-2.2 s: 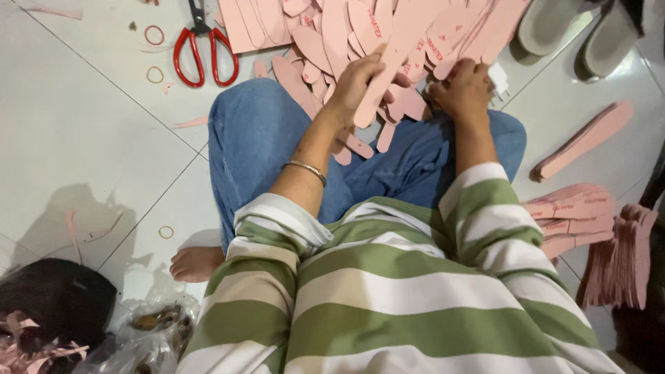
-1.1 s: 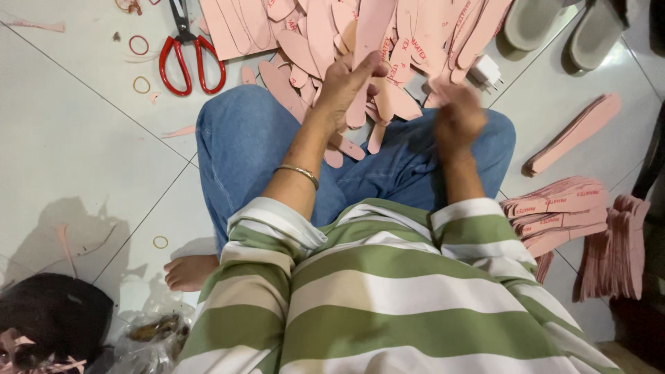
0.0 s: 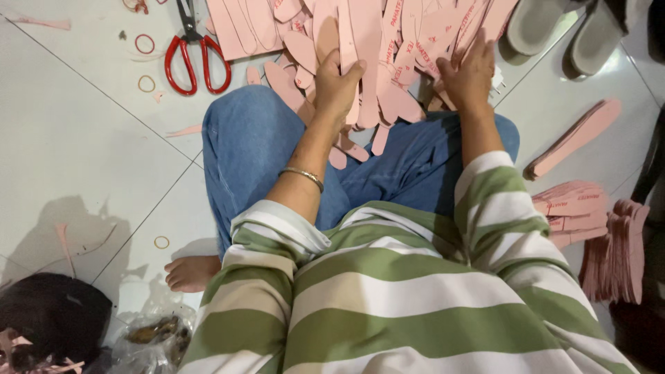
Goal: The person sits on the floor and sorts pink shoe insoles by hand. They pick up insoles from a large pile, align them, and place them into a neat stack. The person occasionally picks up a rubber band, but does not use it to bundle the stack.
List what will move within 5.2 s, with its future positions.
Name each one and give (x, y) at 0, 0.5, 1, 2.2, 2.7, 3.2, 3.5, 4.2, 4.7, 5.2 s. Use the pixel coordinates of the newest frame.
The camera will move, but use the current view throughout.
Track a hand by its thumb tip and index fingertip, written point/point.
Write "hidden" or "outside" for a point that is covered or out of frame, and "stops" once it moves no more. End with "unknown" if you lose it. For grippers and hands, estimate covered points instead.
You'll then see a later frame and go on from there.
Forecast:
thin stack of pink insoles: (492, 23) (502, 18) (446, 63) (466, 52) (451, 57) (448, 59) (394, 102) (390, 92) (363, 48) (355, 45)
pink insole with red lettering: hidden hidden hidden hidden hidden hidden hidden (460, 82) (457, 79) (499, 37)
left hand: (363, 62)/(360, 54) (361, 64)/(359, 56) (360, 61)/(357, 52) (358, 62)/(354, 49) (365, 73)/(328, 33) (386, 75)/(375, 64) (396, 89)/(398, 89) (390, 81)/(394, 77) (356, 51)/(352, 49) (333, 51)/(318, 29)
right hand: (438, 60)/(485, 25) (481, 43)/(506, 17) (452, 66)/(451, 58) (458, 79)/(482, 60) (452, 77)/(462, 52) (438, 82)/(442, 70) (405, 103)/(405, 101) (406, 98)/(411, 90) (437, 91)/(468, 62) (500, 46)/(503, 45)

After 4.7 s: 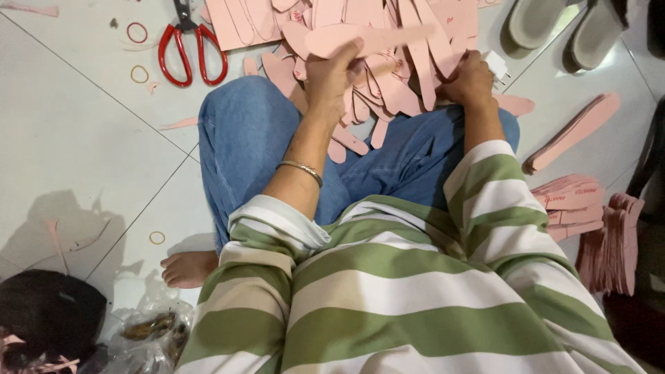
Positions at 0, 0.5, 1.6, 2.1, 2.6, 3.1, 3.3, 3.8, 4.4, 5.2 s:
thin stack of pink insoles: (364, 39) (356, 37) (380, 77) (397, 53) (422, 75) (393, 66) (385, 57) (382, 59) (386, 114) (400, 70)
pink insole with red lettering: (457, 73) (501, 30) (458, 93) (440, 102) (461, 65) (434, 83) (462, 59) (452, 69) (425, 106) (427, 66)
left hand: (357, 43)/(352, 40) (333, 43)/(317, 19) (381, 54)/(389, 47) (378, 49)/(396, 33) (409, 101)/(427, 67) (388, 54)/(405, 36) (378, 53)/(386, 28) (378, 51)/(381, 25) (400, 102)/(417, 80) (389, 53)/(397, 34)
right hand: (436, 85)/(468, 56) (502, 40)/(505, 39) (467, 72)/(471, 67) (469, 83)/(464, 74) (459, 87)/(444, 76) (451, 86)/(457, 78) (469, 84)/(474, 80) (447, 95)/(453, 84) (442, 102)/(441, 95) (430, 94)/(433, 88)

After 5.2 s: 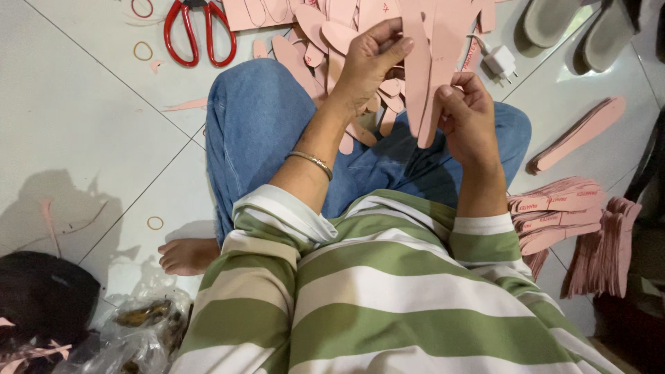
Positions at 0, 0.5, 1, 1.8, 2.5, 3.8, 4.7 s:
thin stack of pink insoles: (417, 60) (409, 110) (410, 56) (407, 46) (412, 33) (381, 41) (375, 28)
pink insole with red lettering: (446, 57) (447, 76) (447, 22) (436, 29) hidden hidden hidden
left hand: (407, 42)/(416, 23) (429, 93)/(438, 110) (397, 38)/(429, 30) (393, 29)/(415, 13) (400, 31)/(419, 5) (355, 15)/(412, 20) (345, 6)/outside
right hand: (445, 88)/(449, 82) (483, 79)/(489, 73) (452, 77)/(463, 54) (429, 79)/(451, 40) (399, 88)/(410, 47) (381, 100)/(391, 75) (391, 103)/(381, 70)

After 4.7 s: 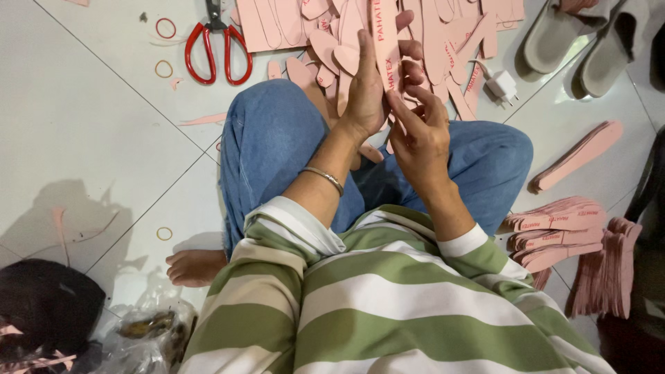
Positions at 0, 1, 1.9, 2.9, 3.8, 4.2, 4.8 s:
thin stack of pink insoles: (387, 54) (385, 77) (364, 66) (397, 102) (386, 108) (389, 92) (385, 86)
pink insole: hidden hidden (452, 42) (445, 59) (424, 94) (423, 95) (417, 96)
few pink printed insoles: hidden hidden (477, 37) (479, 47) (445, 103) (441, 105) (477, 115)
left hand: (360, 35)/(410, 16) (379, 39)/(405, 33) (390, 45)/(388, 39) (433, 89)/(431, 81) (425, 105)/(425, 95) (422, 92)/(421, 76) (416, 86)/(411, 73)
right hand: (399, 123)/(392, 93) (387, 126)/(394, 94) (474, 79)/(479, 74) (499, 75)/(489, 68) (441, 124)/(436, 118) (433, 124)/(430, 118) (485, 113)/(468, 90)

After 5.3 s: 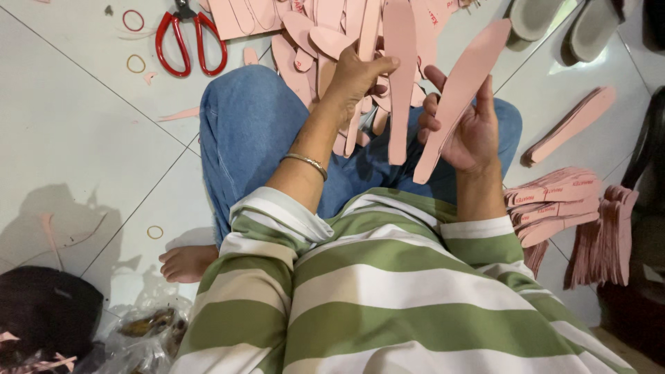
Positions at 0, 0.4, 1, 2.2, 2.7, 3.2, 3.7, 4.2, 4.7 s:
thin stack of pink insoles: (364, 68) (366, 70) (373, 72) (324, 54) (322, 53) (321, 52) (321, 51) (344, 51) (353, 65)
pink insole: (401, 75) (406, 78) (412, 86) hidden hidden hidden hidden hidden hidden
few pink printed insoles: (460, 93) (456, 96) (438, 98) (456, 44) (456, 44) hidden hidden hidden hidden
loose handful of pink insoles: hidden hidden (350, 52) (373, 60) (381, 45) (422, 46) (435, 20) stops
pink insole: hidden hidden hidden hidden hidden hidden (395, 27) (394, 40) (388, 64)
left hand: (396, 58)/(393, 51) (394, 55)/(395, 49) (408, 68)/(404, 60) (338, 23)/(325, 14) (337, 22)/(326, 11) (335, 20)/(322, 8) (336, 22)/(325, 9) (371, 30)/(365, 24) (383, 52)/(376, 48)
right hand: (491, 77)/(430, 73) (486, 76)/(428, 74) (412, 109)/(411, 95) (367, 102)/(390, 50) (406, 59)/(406, 24) (447, 60)/(451, 33) (406, 64)/(413, 38) (416, 100)/(406, 74) (392, 123)/(405, 93)

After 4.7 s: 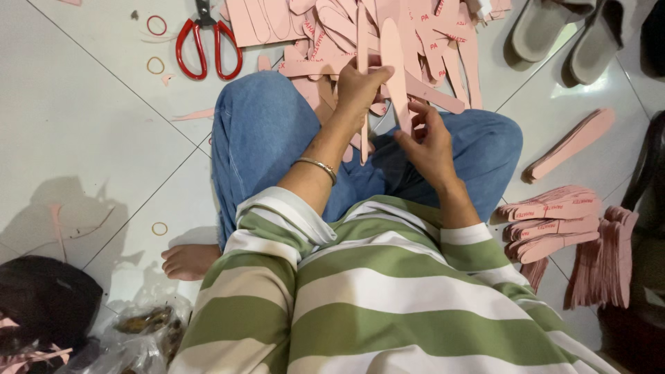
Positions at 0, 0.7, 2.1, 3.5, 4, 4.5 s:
thin stack of pink insoles: (363, 78) (360, 69) (390, 72) (319, 63) stops
pink insole: (396, 78) (408, 73) (426, 75) hidden hidden hidden
left hand: (391, 66)/(385, 62) (385, 55)/(381, 51) (417, 81)/(417, 77) (281, 9)/(299, 20) (297, 2)/(312, 10) (289, 2)/(308, 19)
right hand: (398, 134)/(411, 106) (426, 125)/(415, 109) (423, 111)/(428, 95) (338, 130)/(330, 93) (330, 122)/(335, 79) (355, 102)/(348, 69)

